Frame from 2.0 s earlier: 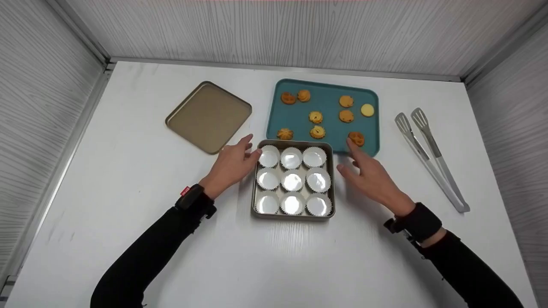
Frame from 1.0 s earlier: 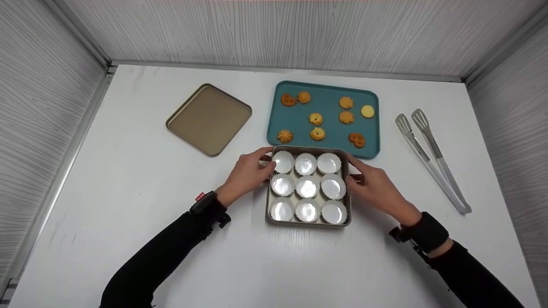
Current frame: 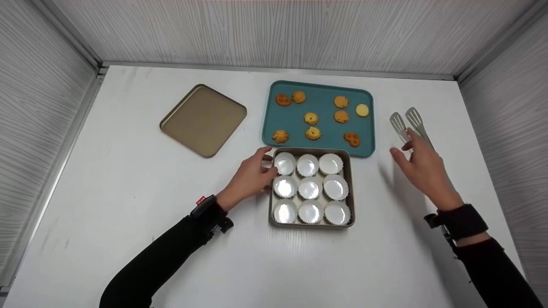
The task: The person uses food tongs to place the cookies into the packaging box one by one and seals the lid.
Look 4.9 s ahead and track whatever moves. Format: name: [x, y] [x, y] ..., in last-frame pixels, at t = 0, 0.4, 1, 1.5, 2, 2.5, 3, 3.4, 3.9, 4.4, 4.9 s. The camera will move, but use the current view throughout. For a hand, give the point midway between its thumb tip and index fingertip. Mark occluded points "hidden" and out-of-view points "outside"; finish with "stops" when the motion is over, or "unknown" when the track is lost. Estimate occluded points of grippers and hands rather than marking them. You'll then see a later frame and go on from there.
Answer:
metal food tongs: [430, 162] [430, 162] [430, 157] [430, 150] [395, 144] [369, 143] [361, 135] [360, 134] [358, 135] [362, 137] [364, 133]
right hand: [394, 135] [419, 141] [416, 153] [417, 141] [384, 136] [353, 140] [349, 136] [346, 135] [345, 135] [348, 137] [349, 133]

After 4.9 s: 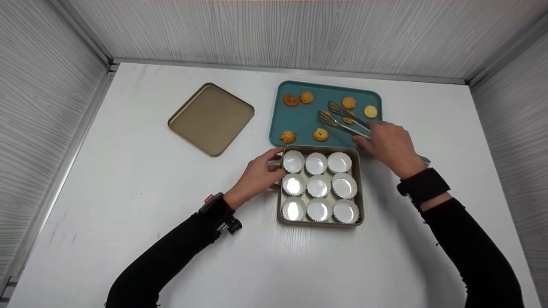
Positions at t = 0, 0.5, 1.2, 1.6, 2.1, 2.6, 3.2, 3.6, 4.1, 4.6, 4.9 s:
metal food tongs: [373, 134] [371, 137] [365, 137] [369, 134] [365, 135] [370, 137] [375, 139] [377, 150] [365, 168] [356, 170] [355, 169]
yellow swirl cookie: [325, 117] [326, 118] [310, 125] [316, 120] [318, 117] [324, 116] [326, 114] [319, 124] [300, 154] [294, 159] [294, 159]
right hand: [358, 135] [356, 136] [347, 134] [352, 131] [348, 131] [355, 137] [358, 138] [357, 147] [345, 166] [336, 167] [335, 167]

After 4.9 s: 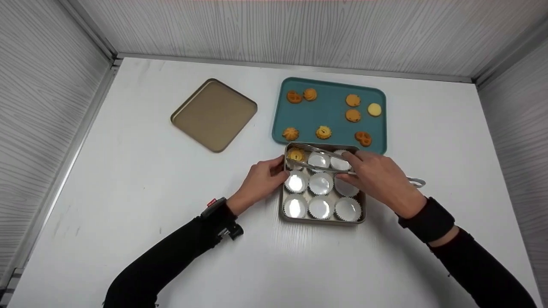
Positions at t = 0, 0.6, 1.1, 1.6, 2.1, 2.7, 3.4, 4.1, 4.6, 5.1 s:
metal food tongs: [358, 167] [366, 160] [388, 141] [384, 141] [385, 141] [382, 141] [390, 144] [390, 162] [390, 169] [385, 168]
yellow swirl cookie: [324, 132] [324, 132] [324, 132] [324, 132] [329, 124] [330, 123] [336, 120] [324, 146] [321, 157] [320, 158]
right hand: [338, 165] [346, 154] [372, 137] [366, 138] [368, 137] [367, 141] [373, 139] [371, 159] [370, 169] [365, 165]

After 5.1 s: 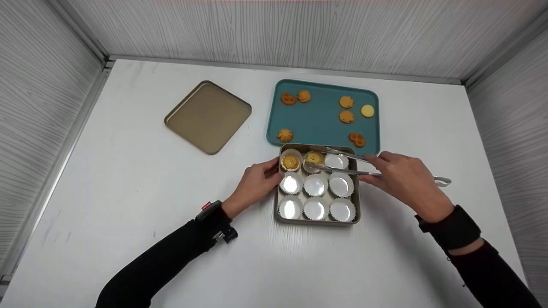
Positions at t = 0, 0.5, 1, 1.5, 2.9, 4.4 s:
metal food tongs: [378, 169] [378, 169] [400, 155] [414, 162] [405, 160] [406, 161]
brown pretzel-shaped cookie: [357, 139] [357, 139] [357, 139] [357, 139] [352, 135] [350, 129]
right hand: [359, 166] [358, 167] [382, 149] [395, 155] [387, 154] [389, 153]

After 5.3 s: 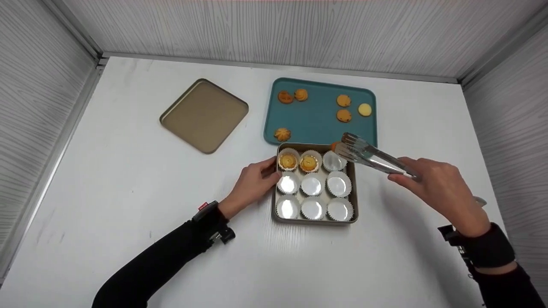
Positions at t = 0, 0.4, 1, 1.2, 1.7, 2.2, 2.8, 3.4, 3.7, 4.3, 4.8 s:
metal food tongs: [409, 172] [410, 178] [404, 175] [403, 173] [402, 174] [394, 166] [398, 147] [397, 144] [395, 144] [391, 142] [388, 141]
brown pretzel-shaped cookie: [337, 146] [337, 156] [336, 158] [336, 158] [332, 162] stops
right hand: [390, 167] [388, 172] [383, 168] [382, 167] [378, 169] [378, 158] [385, 141] [385, 138] [383, 138] [379, 137] [378, 136]

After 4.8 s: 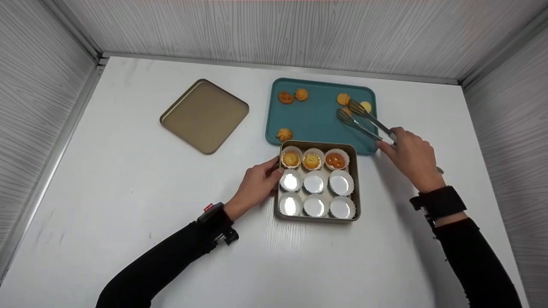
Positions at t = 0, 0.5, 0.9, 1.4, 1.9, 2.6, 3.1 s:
metal food tongs: [391, 139] [391, 140] [391, 141] [393, 143] [397, 149] [390, 160] [379, 170]
round golden cookie: [345, 113] [346, 112] [346, 112] [348, 113] [349, 116] [330, 130] [313, 149]
right hand: [380, 135] [380, 136] [381, 136] [382, 138] [386, 143] [375, 155] [366, 165]

